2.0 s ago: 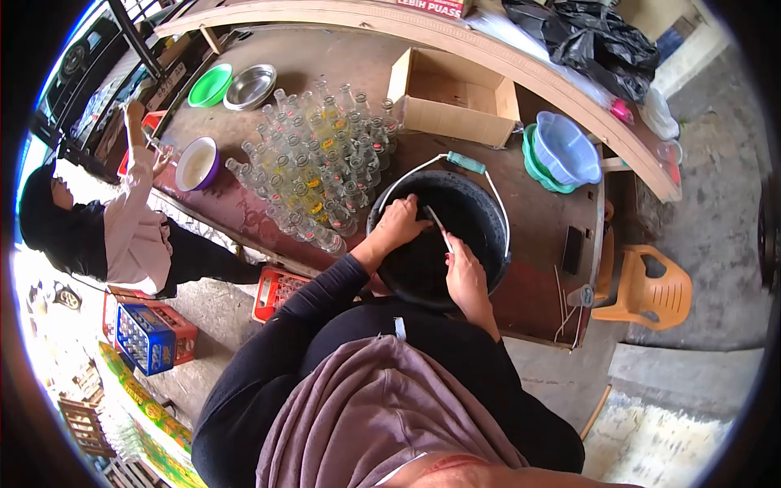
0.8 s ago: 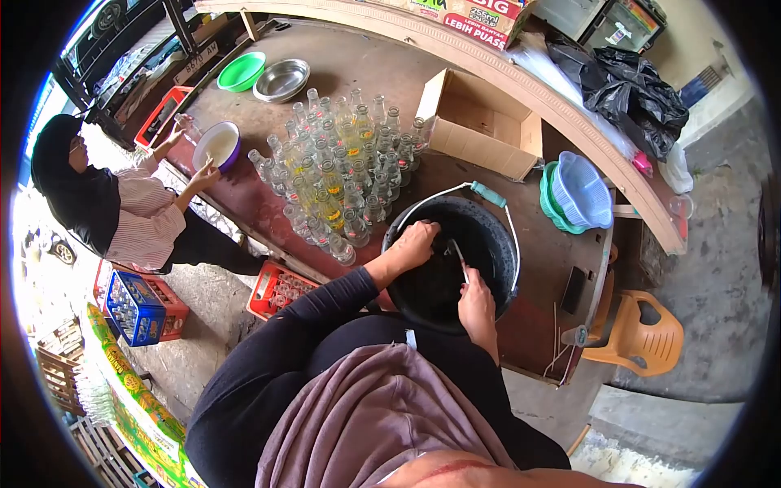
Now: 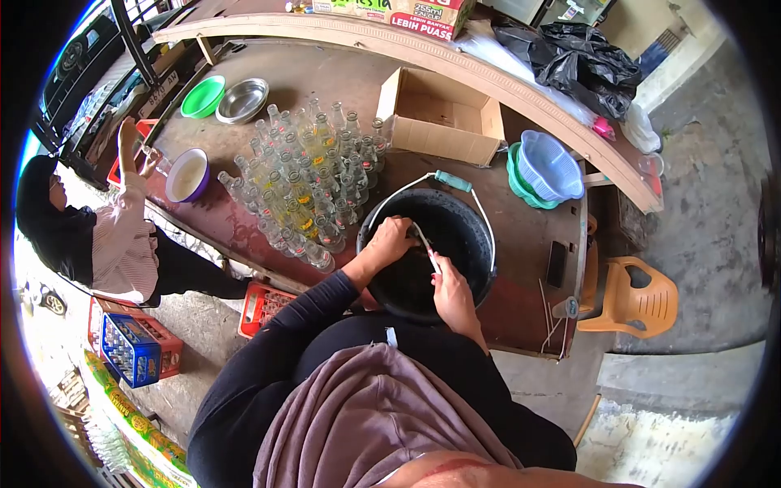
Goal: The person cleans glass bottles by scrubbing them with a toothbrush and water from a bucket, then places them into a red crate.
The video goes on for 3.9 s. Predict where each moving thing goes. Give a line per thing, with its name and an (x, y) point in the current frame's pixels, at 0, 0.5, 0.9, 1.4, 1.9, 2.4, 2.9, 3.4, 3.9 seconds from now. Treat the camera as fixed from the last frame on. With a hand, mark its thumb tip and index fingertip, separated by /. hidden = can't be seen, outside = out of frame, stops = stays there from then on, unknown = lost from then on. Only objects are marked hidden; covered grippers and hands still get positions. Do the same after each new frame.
clear glass bottle: (416, 235) (418, 227) (418, 228) (426, 247) (424, 242) (422, 245) (419, 253) (428, 251) (418, 253)
white and pink toothbrush: (430, 251) (447, 248) (459, 236) (443, 242) (441, 229) (462, 220) (436, 232) (470, 219) (443, 228)
left hand: (414, 242)/(408, 228) (420, 228)/(411, 208) (427, 230)/(425, 210) (433, 254)/(437, 234) (427, 247)/(427, 228) (430, 262)/(426, 242) (431, 259)/(429, 230) (436, 264)/(434, 240) (428, 254)/(426, 228)
right hand: (436, 272)/(437, 253) (455, 270)/(454, 246) (482, 256)/(481, 246) (444, 238)/(446, 233) (446, 217)/(444, 220) (485, 204)/(476, 205) (445, 220)/(439, 226) (491, 200)/(482, 203) (456, 211)/(448, 216)

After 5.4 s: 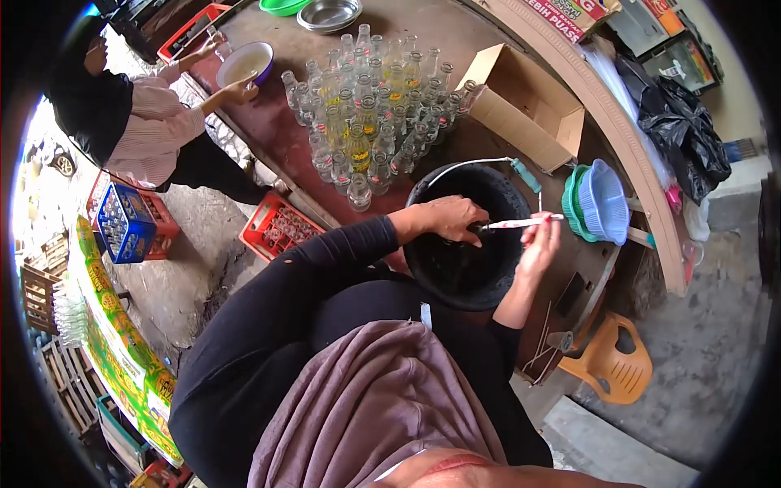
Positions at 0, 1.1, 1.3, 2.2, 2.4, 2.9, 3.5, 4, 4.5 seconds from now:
clear glass bottle: (467, 233) (470, 231) (474, 223) (459, 212) (457, 216) (462, 204) (483, 219) (522, 255) (511, 253)
white and pink toothbrush: (519, 223) (498, 224) (525, 227) (492, 241) (483, 243) (492, 240) (543, 236) (588, 271) (570, 265)
left hand: (477, 247)/(475, 223) (480, 242)/(482, 218) (486, 236)/(488, 212) (449, 214)/(454, 198) (445, 219)/(450, 202) (458, 192)/(452, 180) (441, 166)/(436, 170) (480, 200)/(479, 218) (475, 197)/(477, 216)
right hand: (548, 212)/(535, 212) (513, 214)/(502, 216) (552, 223)/(541, 221) (495, 261)/(504, 244) (488, 268)/(493, 258) (494, 262)/(498, 260) (512, 255)/(530, 250) (541, 278)/(566, 270) (519, 280)/(554, 268)

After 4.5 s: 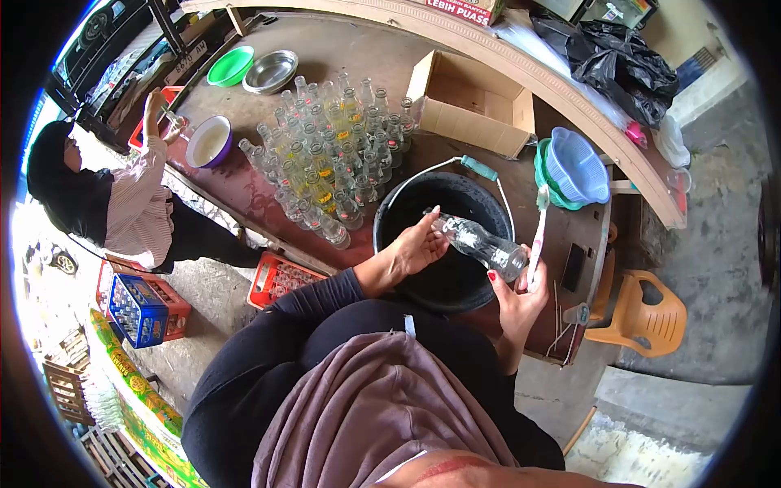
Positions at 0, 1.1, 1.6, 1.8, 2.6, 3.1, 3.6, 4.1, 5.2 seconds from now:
clear glass bottle: (481, 245) (422, 219) (418, 224) (427, 223) (421, 223) (425, 224) (433, 232) (437, 233) (478, 253)
white and pink toothbrush: (538, 238) (453, 233) (441, 234) (453, 237) (447, 240) (449, 241) (451, 250) (459, 249) (536, 263)
left hand: (435, 204)/(443, 221) (413, 219)/(419, 205) (414, 225)/(414, 211) (419, 224)/(415, 210) (420, 225)/(416, 209) (422, 228)/(420, 212) (423, 242)/(419, 221) (432, 226)/(423, 217) (436, 199)/(440, 203)
right hand: (490, 268)/(524, 246) (465, 250)/(464, 238) (455, 261)/(453, 242) (461, 259)/(461, 239) (456, 264)/(457, 245) (459, 264)/(458, 245) (456, 271)/(458, 252) (463, 273)/(466, 255) (519, 278)/(517, 272)

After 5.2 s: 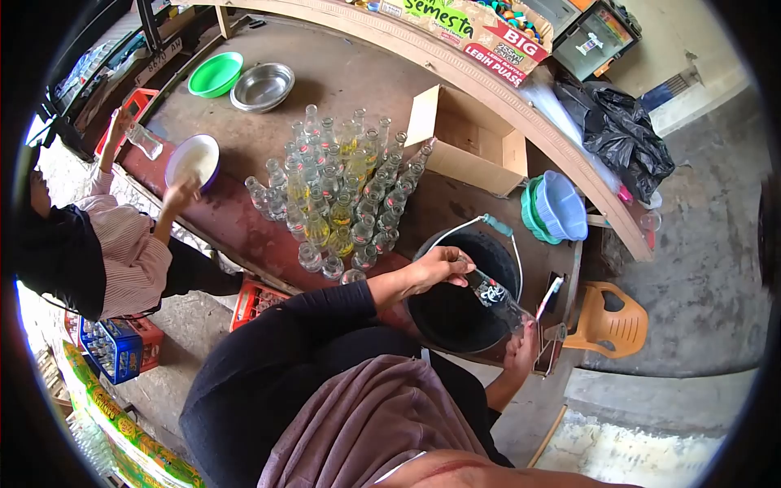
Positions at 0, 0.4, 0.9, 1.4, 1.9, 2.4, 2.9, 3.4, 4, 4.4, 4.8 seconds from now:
clear glass bottle: (498, 301) (517, 313) (487, 281) (341, 75) (333, 112) (329, 117) (321, 121) (321, 121) hidden hidden hidden
white and pink toothbrush: (542, 306) (574, 316) (536, 304) (480, 291) (468, 292) (465, 294) (465, 294) (461, 297) (455, 301) (455, 300) (470, 289)
left hand: (472, 262)/(472, 263) (475, 270)/(478, 280) (467, 235)/(464, 229) (332, 66)/(321, 59) (349, 100)/(344, 90) (343, 108)/(337, 99) (342, 106)/(334, 91) (298, 182)/(289, 168) (277, 362)/(267, 349) (249, 392)/(247, 387) (281, 355)/(280, 350)
right hand: (530, 319)/(525, 313) (535, 330)/(557, 320) (508, 320)/(523, 309) (476, 309)/(485, 306) (470, 311)/(476, 306) (470, 310)/(474, 307) (470, 311)/(474, 310) (467, 312)/(471, 311) (462, 314)/(465, 312) (460, 314)/(464, 309) (467, 303)/(477, 299)

